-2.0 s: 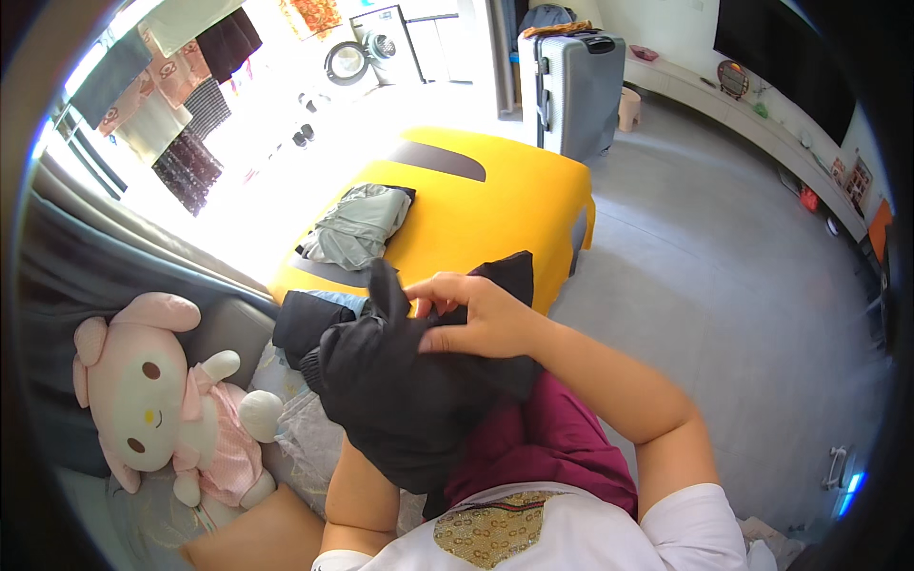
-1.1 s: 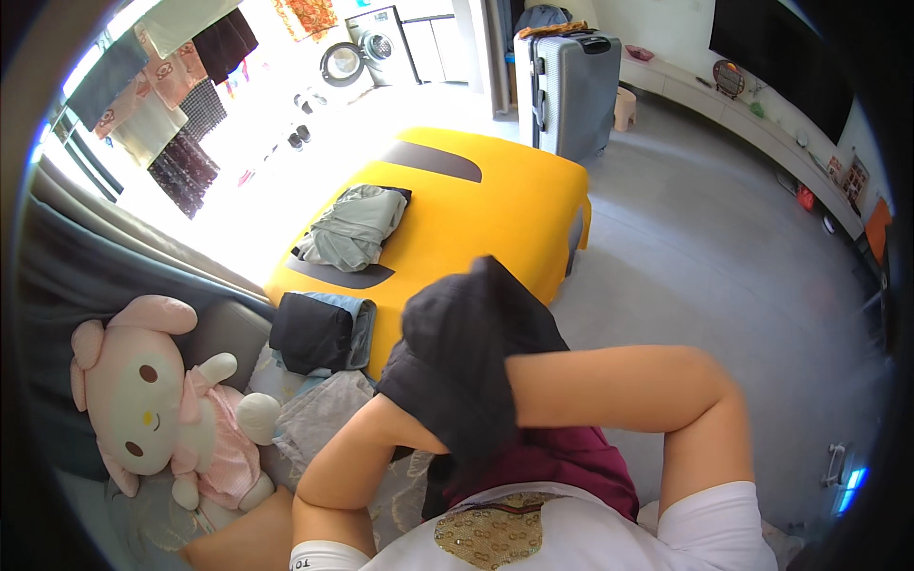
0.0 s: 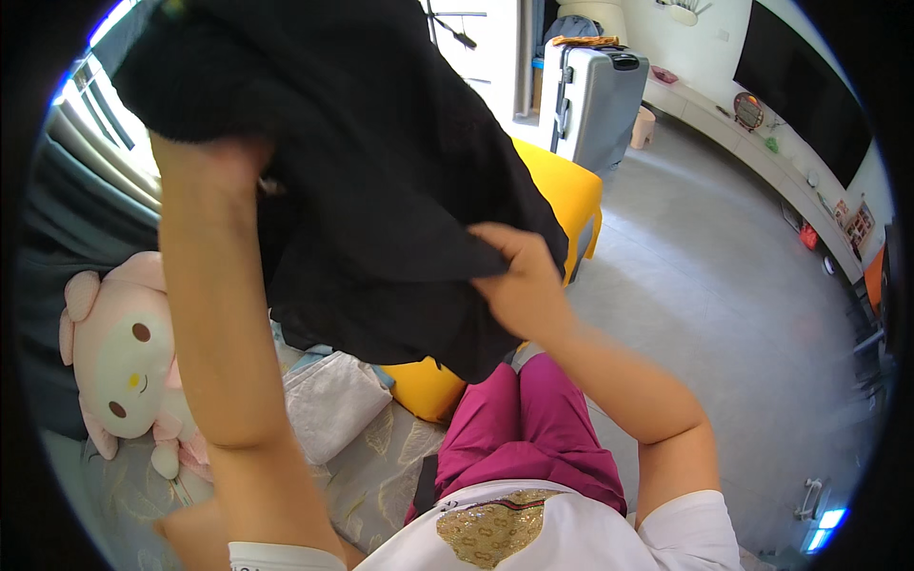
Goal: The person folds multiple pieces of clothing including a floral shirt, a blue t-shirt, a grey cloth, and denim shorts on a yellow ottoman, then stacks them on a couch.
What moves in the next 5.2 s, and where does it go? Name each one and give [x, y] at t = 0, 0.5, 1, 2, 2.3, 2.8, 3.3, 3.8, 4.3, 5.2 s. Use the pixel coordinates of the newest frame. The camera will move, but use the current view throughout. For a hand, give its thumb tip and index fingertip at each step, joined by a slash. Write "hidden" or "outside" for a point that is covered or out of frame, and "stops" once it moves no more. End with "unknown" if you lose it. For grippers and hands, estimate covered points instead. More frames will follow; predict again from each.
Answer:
black shorts: [378, 186] [445, 346] [463, 322] [547, 275] [660, 163] [724, 191] [689, 255] [684, 268] [705, 314] [726, 262]
left hand: [190, 70]/[223, 50] [351, 314]/[384, 304] [434, 327]/[443, 313] [454, 258]/[438, 245] [606, 7]/outside [646, 23]/outside [632, 145]/[618, 114] [679, 170]/[650, 143] [618, 215]/[635, 203] [616, 235]/[603, 242]
right hand: [459, 271]/[457, 223] [438, 269]/[440, 258] [443, 352]/[432, 339] [658, 188]/[665, 186] [835, 122]/[847, 115] [856, 158]/[863, 151] [813, 217]/[806, 207] [795, 251]/[820, 268] [797, 362]/[801, 323] [782, 205]/[781, 191]

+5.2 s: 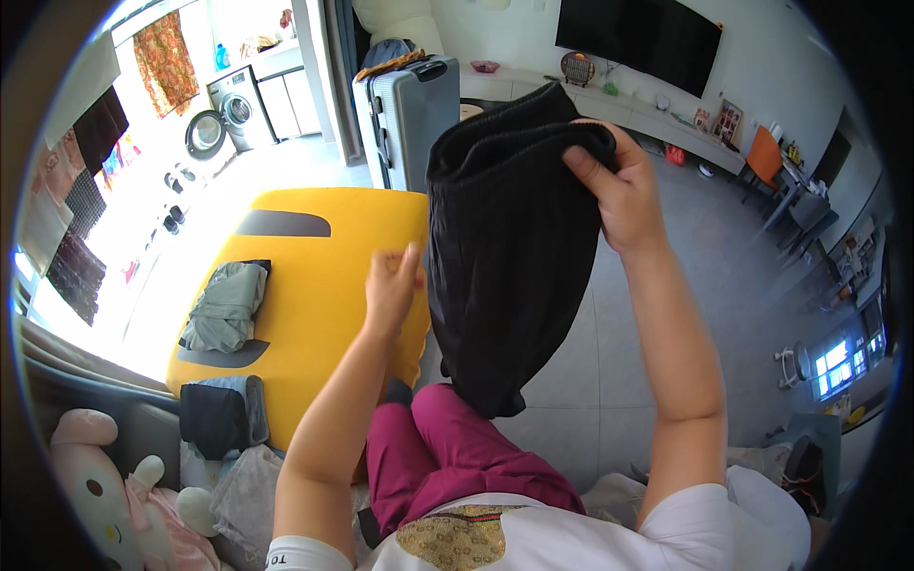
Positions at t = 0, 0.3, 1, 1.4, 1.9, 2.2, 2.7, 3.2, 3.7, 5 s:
black shorts: [511, 243] [528, 204] [569, 161] [579, 184] [511, 214] [477, 201] [356, 199] [297, 208] [306, 259] [330, 342]
left hand: [423, 253]/[420, 263] [448, 299]/[472, 310] [497, 287]/[487, 293] [485, 269]/[510, 264] [325, 242]/[376, 222] [300, 209]/[328, 207] [185, 252]/[198, 251] [205, 215]/[211, 221] [239, 347]/[234, 345] [345, 355]/[367, 349]
right hand: [560, 150]/[558, 134] [593, 89]/[586, 82] outside outside [669, 5]/[657, 10] outside outside outside [443, 168]/[427, 160] [406, 336]/[382, 316]

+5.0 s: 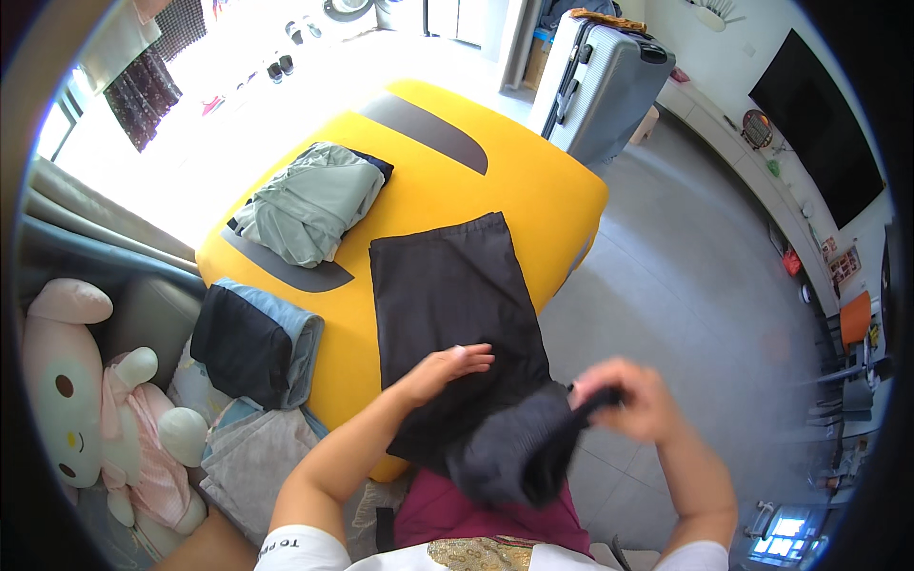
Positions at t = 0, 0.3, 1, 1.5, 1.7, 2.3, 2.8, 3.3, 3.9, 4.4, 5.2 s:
black shorts: [464, 343] [457, 323] [460, 324] [455, 342] [453, 341] [442, 308] [440, 310] [435, 314] [438, 317] [450, 367] [422, 337]
left hand: [466, 356]/[489, 352] [389, 349]/[422, 360] [393, 364]/[426, 349] [373, 381]/[410, 362] [382, 380]/[418, 366] [376, 306]/[358, 303] [407, 300]/[384, 268] [397, 302]/[374, 275] [391, 340]/[411, 352] [373, 356]/[389, 366] [364, 354]/[338, 342]
right hand: [591, 415]/[581, 381] [487, 242]/[511, 231] [518, 333]/[537, 311] [547, 332]/[549, 308] [521, 346]/[504, 342] [511, 308]/[530, 295] [487, 299]/[502, 265] [473, 292]/[491, 260] [506, 342]/[506, 329] [512, 346]/[518, 347] [492, 334]/[498, 343]

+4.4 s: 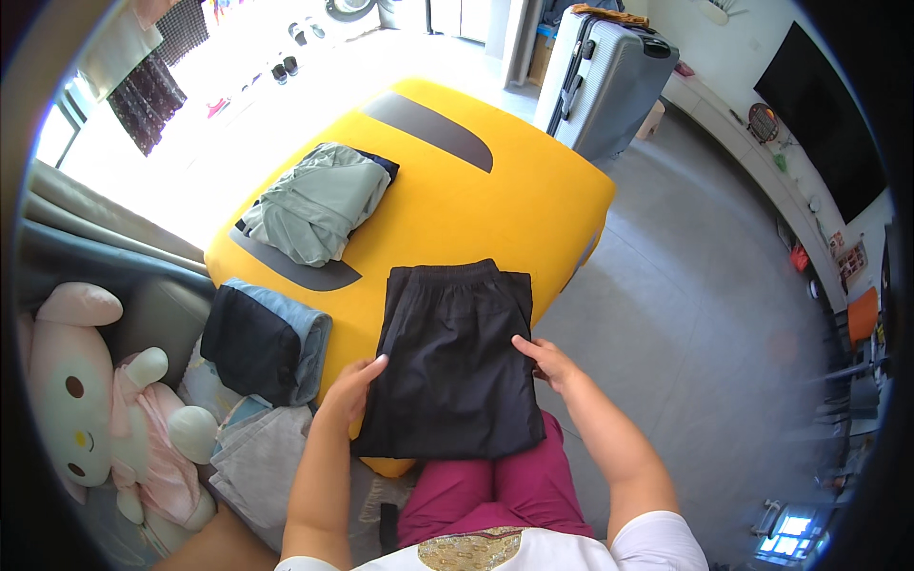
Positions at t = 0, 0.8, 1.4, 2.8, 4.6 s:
black shorts: [454, 364] [427, 334] [415, 173] [446, 341] [240, 344]
left hand: [378, 355]/[394, 364] [369, 352]/[343, 341] [299, 179]/[265, 160] [400, 346]/[357, 337] [308, 216]/[303, 251]
right hand: [516, 342]/[521, 343] [495, 330]/[501, 339] [533, 139]/[531, 161] [501, 334]/[528, 310] [408, 355]/[408, 355]

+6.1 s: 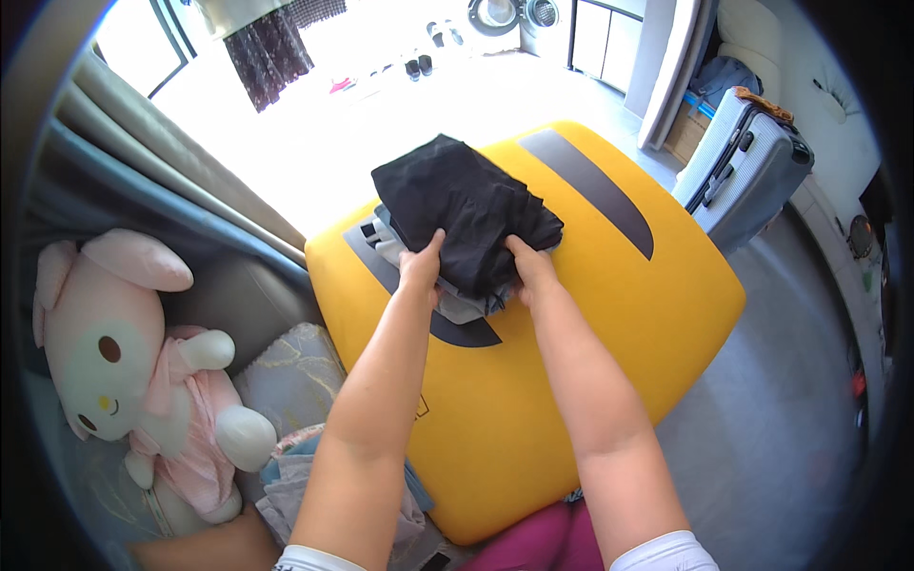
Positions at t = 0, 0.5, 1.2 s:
folded stack of grey cloth, blue t-shirt and floral shirt: [290, 488] [290, 488] [330, 508]
left hand: [438, 228]/[434, 243] [276, 428]/[253, 408] [276, 509]/[288, 494]
right hand: [501, 232]/[505, 232] [417, 475]/[429, 453] [366, 523]/[370, 491]

